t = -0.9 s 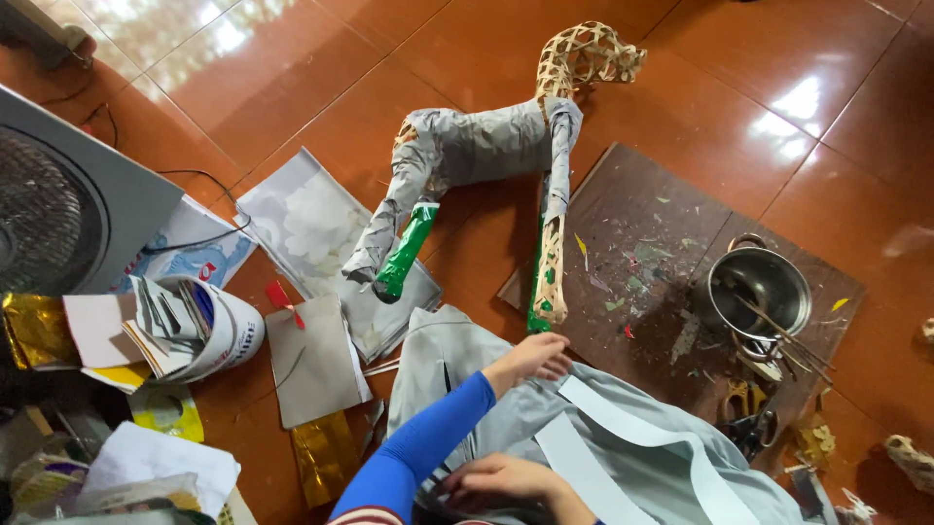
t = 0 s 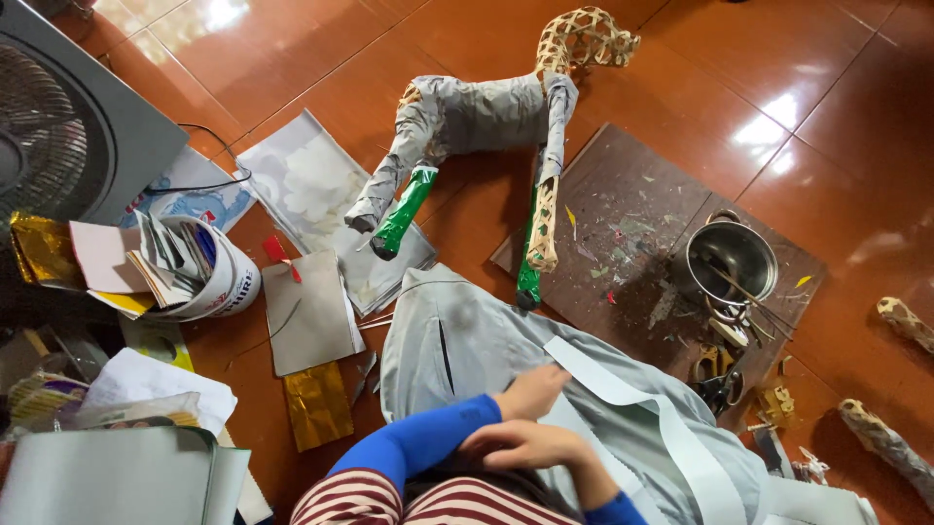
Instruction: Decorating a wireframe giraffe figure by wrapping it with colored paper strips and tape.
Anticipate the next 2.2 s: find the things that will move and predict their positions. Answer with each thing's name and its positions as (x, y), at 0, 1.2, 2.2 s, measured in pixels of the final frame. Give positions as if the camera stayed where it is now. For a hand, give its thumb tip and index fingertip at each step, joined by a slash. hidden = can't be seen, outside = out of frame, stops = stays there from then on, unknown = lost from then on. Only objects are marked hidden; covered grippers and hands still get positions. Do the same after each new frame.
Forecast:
green paper strip with white backing: (649, 404) (617, 364) (661, 391)
left hand: (558, 389)/(564, 384) (523, 356)/(522, 353) (548, 383)/(551, 379)
right hand: (488, 463)/(468, 452) (639, 399)/(630, 385) (684, 402)/(699, 392)

